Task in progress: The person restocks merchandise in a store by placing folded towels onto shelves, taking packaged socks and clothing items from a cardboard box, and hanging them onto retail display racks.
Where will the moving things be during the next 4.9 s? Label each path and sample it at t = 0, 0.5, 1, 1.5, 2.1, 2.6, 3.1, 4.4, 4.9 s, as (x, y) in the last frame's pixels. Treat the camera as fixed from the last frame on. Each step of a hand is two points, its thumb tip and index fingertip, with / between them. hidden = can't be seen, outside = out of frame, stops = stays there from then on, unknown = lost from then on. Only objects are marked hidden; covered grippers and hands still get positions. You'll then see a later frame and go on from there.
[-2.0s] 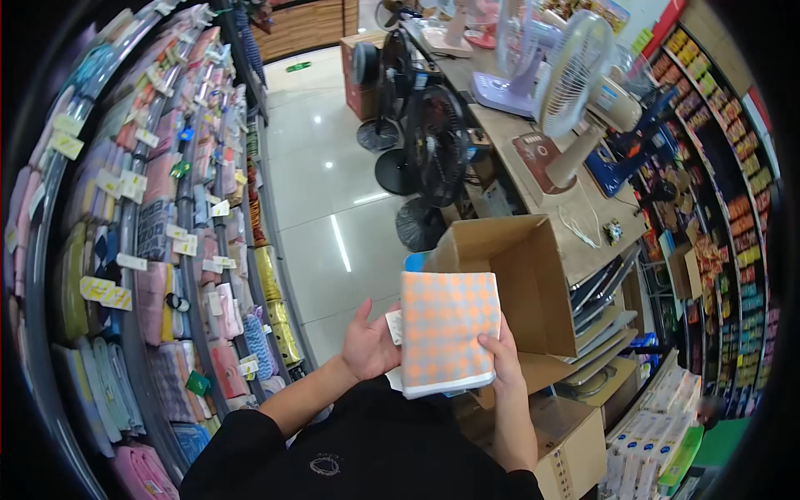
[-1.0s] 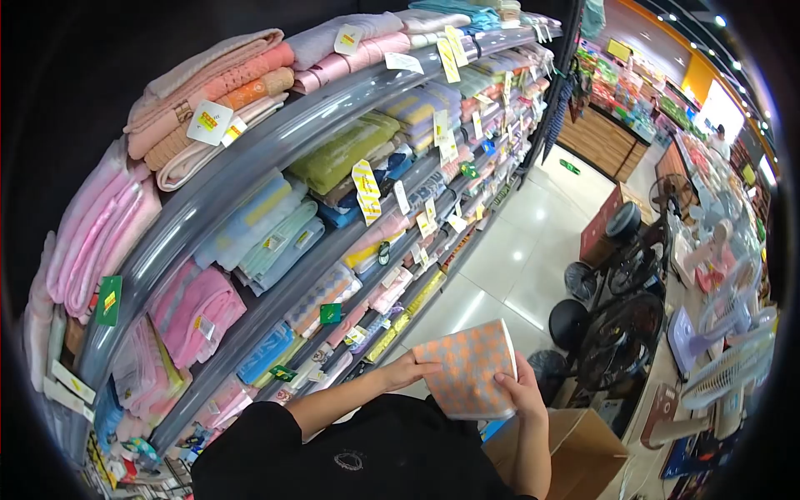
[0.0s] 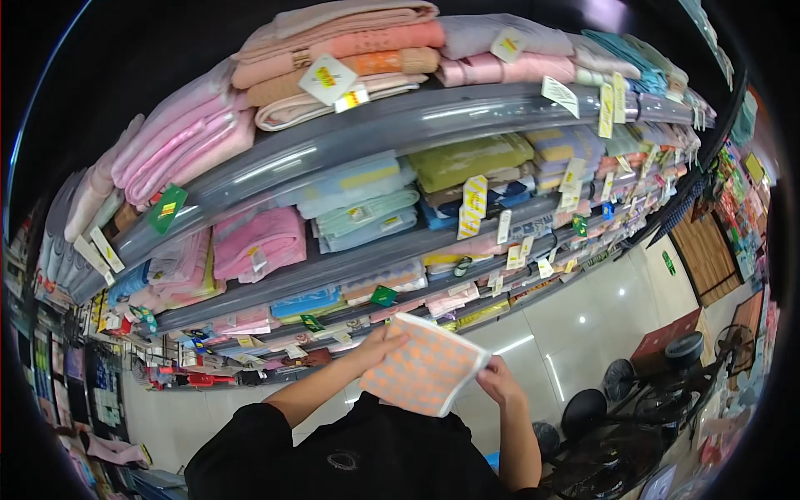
orange and grey checked towel: (422, 365) (369, 290) (363, 294) (379, 275) (401, 276) (381, 280) stops
left hand: (406, 337)/(413, 334) (336, 259)/(343, 263) (342, 242)/(341, 241) (365, 279)/(359, 268) (396, 311)/(402, 282) (408, 477)/(434, 482) outside (418, 498)/(442, 498) (469, 475)/(475, 478)
right hand: (469, 375)/(461, 361) (401, 264)/(409, 245) (400, 276)/(426, 251) (395, 289)/(421, 261) (414, 378)/(424, 372) outside outside outside outside

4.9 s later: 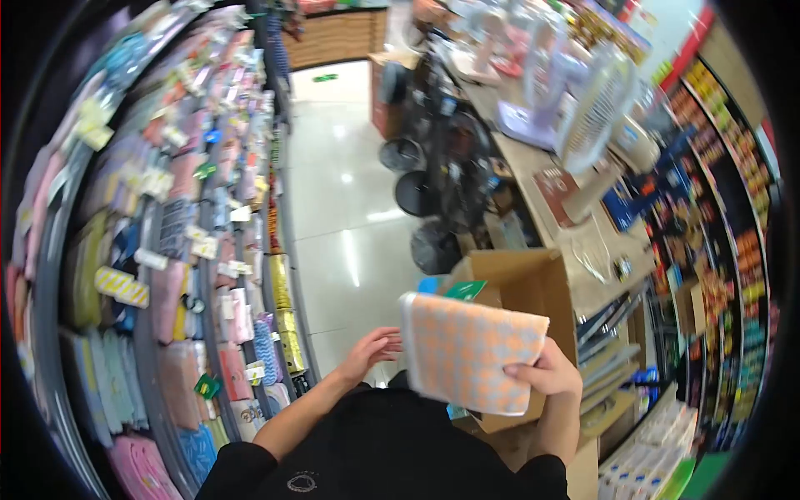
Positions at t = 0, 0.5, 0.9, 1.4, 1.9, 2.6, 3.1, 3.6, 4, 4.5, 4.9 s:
orange and grey checked towel: (471, 354) (295, 382) (247, 386) (268, 431) (260, 435) (300, 390) (330, 356) (267, 270) (229, 202) (198, 180) (187, 172)
left hand: (386, 339)/(398, 330) (250, 371)/(272, 358) (225, 418)/(237, 390) (267, 440)/(231, 431) (266, 451)/(255, 448) (298, 414)/(288, 417) (309, 378)/(296, 392) (203, 269)/(224, 252) (211, 214)/(218, 211) (175, 188)/(179, 188) (148, 152)/(145, 159)
right hand: (503, 367)/(494, 343) (330, 350)/(316, 335) (260, 367)/(255, 343) (262, 422)/(250, 422) (270, 413)/(239, 403) (313, 365)/(299, 365) (334, 314)/(306, 305) (293, 254)/(284, 247) (240, 179)/(237, 173) (201, 153)/(197, 150) (178, 158)/(176, 160)

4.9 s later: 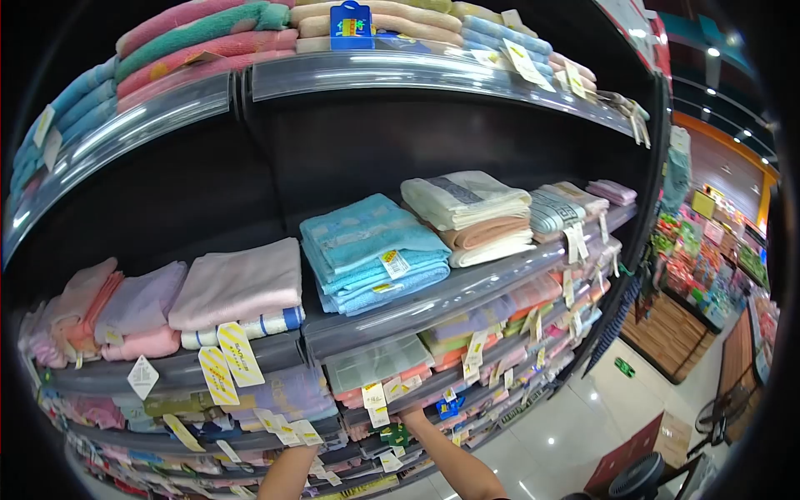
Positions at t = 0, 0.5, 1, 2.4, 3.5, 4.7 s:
left hand: (349, 381)/(349, 372) (340, 454)/(328, 441) outside unknown
right hand: (393, 391)/(394, 385) (397, 414)/(404, 400) outside outside unknown

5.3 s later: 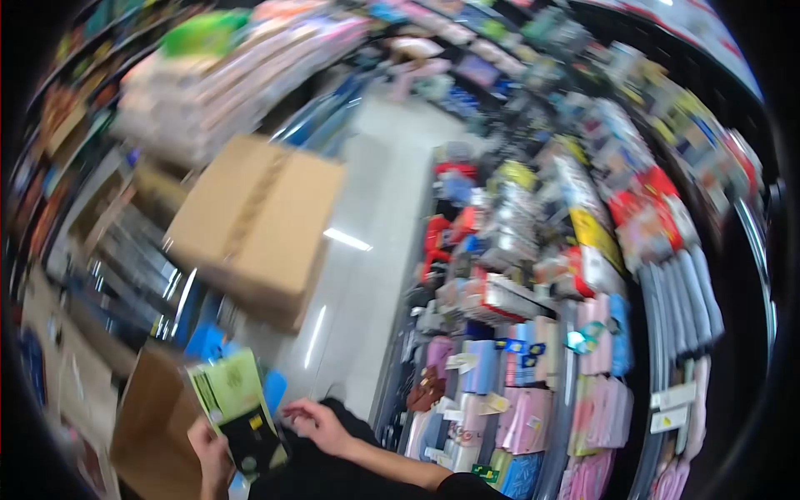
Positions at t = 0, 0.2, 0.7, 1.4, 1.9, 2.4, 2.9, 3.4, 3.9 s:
green pack of black socks: (238, 415) (362, 378) (445, 266) (430, 146) (460, 108) (490, 102) (549, 77) (553, 69) (555, 71)
left hand: (226, 432)/(230, 422) (327, 379)/(325, 378) (357, 276)/(351, 262) (411, 147)/(408, 144) (451, 107)/(446, 106) (472, 105)/(471, 105) (480, 106)/(483, 109) stops
right hand: (294, 421)/(286, 410) (370, 369)/(365, 356) (449, 272)/(448, 271) (431, 154)/(432, 157) (463, 113)/(462, 115) (495, 103)/(498, 105) (555, 86)/(561, 89) (565, 76)/(566, 77) (569, 78)/(569, 80)

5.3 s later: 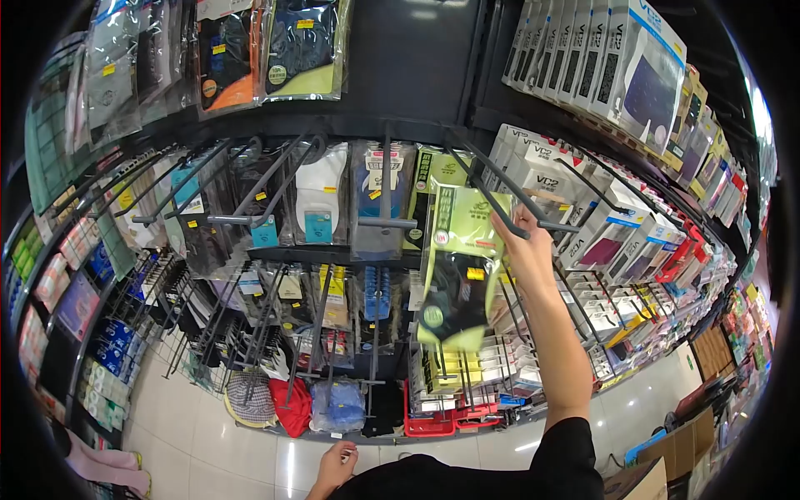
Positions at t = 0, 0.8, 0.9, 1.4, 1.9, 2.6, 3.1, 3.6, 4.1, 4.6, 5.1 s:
green pack of black socks: (462, 265) (457, 243) (454, 232) (430, 208) (452, 210) hidden hidden hidden hidden hidden hidden
yellow underwear box: hidden hidden hidden hidden hidden hidden hidden hidden hidden (711, 422) (654, 455)
left hand: (356, 453)/(353, 447) (348, 462)/(343, 454) (350, 461)/(345, 454) (345, 465)/(342, 458) (388, 464)/(389, 455) (555, 488)/(553, 486) (609, 478)/(609, 476) (656, 434)/(655, 433) (671, 418)/(671, 418) (693, 418)/(696, 417) (695, 421)/(694, 425)
right hand: (495, 216)/(508, 229) (477, 175)/(477, 176) (473, 171)/(473, 175) (460, 157)/(474, 154) (443, 379)/(449, 367) (569, 490)/(570, 487) (617, 479)/(620, 478) (659, 458)/(667, 457) (671, 449)/(675, 448) (714, 430)/(716, 430) (658, 457)/(658, 457)

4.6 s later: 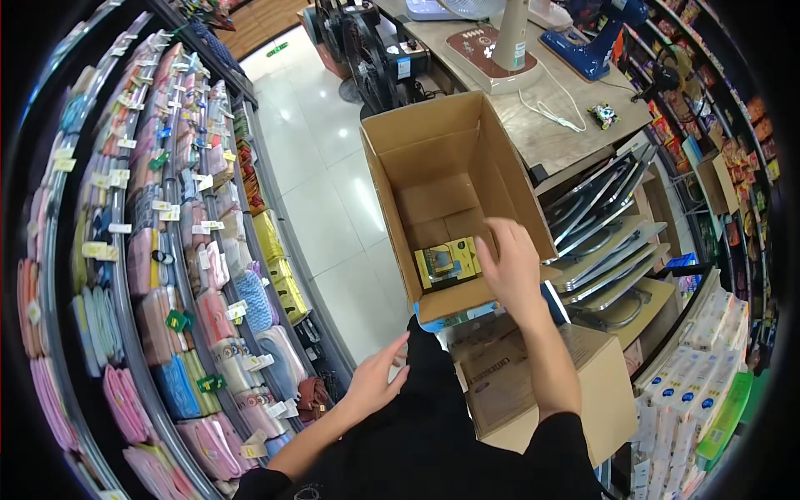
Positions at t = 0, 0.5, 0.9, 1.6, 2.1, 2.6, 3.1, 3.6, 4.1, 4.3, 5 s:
yellow underwear box: (449, 262) (439, 262) (447, 263) (442, 254) (302, 162) (178, 256) (212, 322) (264, 424) outside outside outside
left hand: (407, 369)/(405, 340) (415, 336)/(425, 313) (392, 311)/(400, 294) (337, 316)/(348, 297) (258, 280)/(266, 266) (165, 290)/(168, 285) (211, 349)/(202, 347) (273, 456)/(268, 460) outside outside outside
right hand: (488, 239)/(494, 220) (447, 252)/(446, 236) (437, 265)/(438, 245) (448, 261)/(449, 253) (319, 195)/(349, 174) (203, 240)/(211, 235) (220, 308)/(210, 302) (265, 407)/(253, 400) outside outside outside

